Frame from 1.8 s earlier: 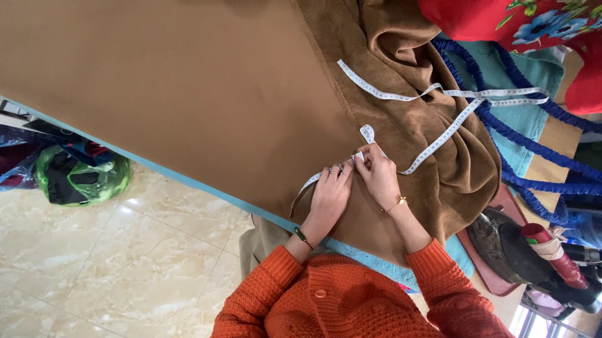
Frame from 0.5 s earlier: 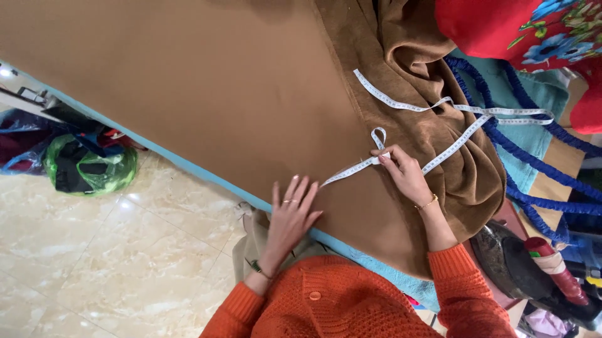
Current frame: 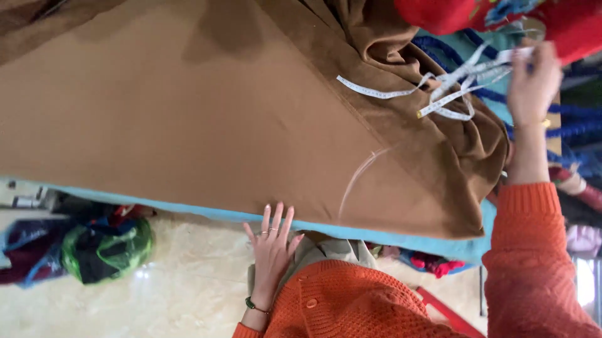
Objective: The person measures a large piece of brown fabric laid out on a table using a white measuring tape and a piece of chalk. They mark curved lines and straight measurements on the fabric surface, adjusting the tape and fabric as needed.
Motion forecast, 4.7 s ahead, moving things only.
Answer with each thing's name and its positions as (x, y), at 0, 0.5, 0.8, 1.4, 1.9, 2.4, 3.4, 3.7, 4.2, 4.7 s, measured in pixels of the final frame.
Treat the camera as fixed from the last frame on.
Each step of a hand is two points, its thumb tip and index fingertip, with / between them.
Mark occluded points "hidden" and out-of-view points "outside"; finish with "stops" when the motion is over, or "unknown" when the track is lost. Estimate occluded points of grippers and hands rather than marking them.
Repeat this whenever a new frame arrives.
white measuring tape: (456, 83) (428, 101) stops
white tailor's chalk: (523, 54) (401, 191) (417, 205) (434, 197) (434, 195) (402, 233) (412, 179) (415, 167) (377, 159) (377, 155)
left hand: (303, 234)/(291, 208) (254, 225)/(244, 199) (299, 231)/(304, 201) (335, 239)/(355, 216) (340, 258)/(357, 254) (287, 222)/(305, 210) (266, 219)/(287, 215) (276, 203)/(288, 204) (349, 168)/(368, 154) (355, 162)/(370, 152)
right hand: (518, 51)/(519, 48) (403, 188)/(405, 196) (423, 202)/(419, 207) (441, 194)/(438, 199) (443, 196)/(439, 197) (408, 241)/(410, 235) (418, 184)/(417, 184) (418, 167)/(417, 172) (380, 158)/(384, 156) (379, 154)/(384, 153)

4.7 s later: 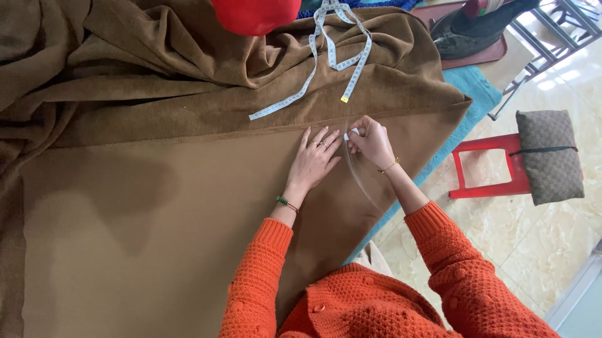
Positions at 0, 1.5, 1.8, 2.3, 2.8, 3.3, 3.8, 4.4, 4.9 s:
white tailor's chalk: (349, 136) (350, 158) (357, 179) (339, 195) (294, 217) (293, 221) (287, 227) (285, 220) hidden
left hand: (341, 159)/(342, 139) (336, 152)/(340, 141) (337, 167)/(330, 143) (228, 271)/(198, 265) outside outside outside outside outside
right hand: (349, 134)/(351, 129) (347, 148)/(353, 152) (358, 175)/(361, 178) (342, 194)/(343, 198) (295, 214)/(295, 212) (293, 219)/(293, 217) (288, 223)/(289, 224) (274, 205)/(270, 197) (190, 245)/(183, 237)

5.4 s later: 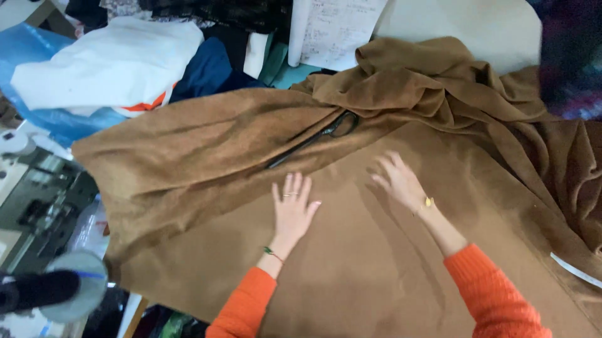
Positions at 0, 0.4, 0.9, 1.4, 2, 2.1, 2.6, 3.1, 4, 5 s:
large brown fabric: (395, 183) (401, 176) (397, 182) (411, 209) (400, 187) (388, 200) stops
long steel ruler: hidden hidden hidden (456, 84) (409, 85) (403, 85) (377, 86) (393, 70) (255, 49) (274, 76)
left hand: (320, 203)/(309, 179) (349, 184)/(341, 159) (347, 182)/(339, 157) (349, 184)/(341, 160) (348, 185)/(341, 161) (348, 183)/(341, 159) (347, 179)/(339, 154) (346, 179)/(339, 155) (345, 179)/(334, 157) (190, 96)/(207, 83)
right hand: (374, 177)/(375, 159) (395, 63)/(400, 49) (409, 75)/(414, 73) (444, 203)/(426, 181) (397, 60)/(390, 64) (395, 52)/(383, 61) (399, 89)/(387, 78) (406, 75)/(406, 62) (232, 46)/(231, 35) (405, 125)/(443, 85)

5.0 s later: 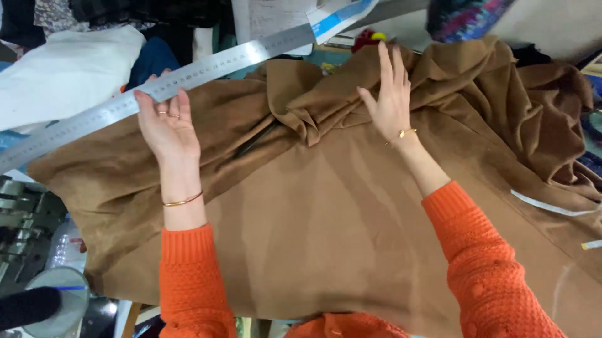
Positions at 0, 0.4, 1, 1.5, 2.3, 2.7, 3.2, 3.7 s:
long steel ruler: (221, 64) (254, 96) (254, 136) (251, 147) (258, 151) (261, 157) (257, 159) (264, 155)
blue and white paper strip: (339, 19) (339, 19) (342, 101) (338, 113) (333, 128) (327, 130) (334, 81) (351, 34)
left hand: (137, 92)/(154, 79) (167, 124)/(182, 110) (185, 152)/(195, 145) (184, 157)/(197, 149) (190, 165)/(202, 156) (196, 172)/(208, 163) (198, 173)/(209, 164) (205, 171)/(210, 164)
right hand: (355, 91)/(377, 46) (373, 88)/(384, 48) (364, 116)/(359, 90) (364, 107)/(356, 101) (329, 90)/(336, 97) (316, 112)/(314, 112) (327, 52)/(325, 44) (357, 45)/(352, 28)

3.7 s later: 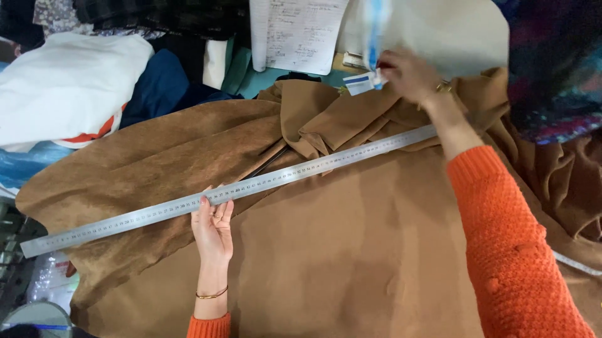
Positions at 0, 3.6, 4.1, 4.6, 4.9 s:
large brown fabric: (376, 207) (391, 183) (381, 178) (393, 179) (393, 179)
long steel ruler: (268, 180) hidden hidden (486, 257) (531, 271)
blue and white paper strip: (373, 58) (441, 66) (441, 66) (441, 66) hidden
left hand: (204, 198)/(210, 189) (381, 105)/(381, 102) (395, 100)/(377, 105) (445, 175)/(426, 153) (451, 187)/(427, 165)

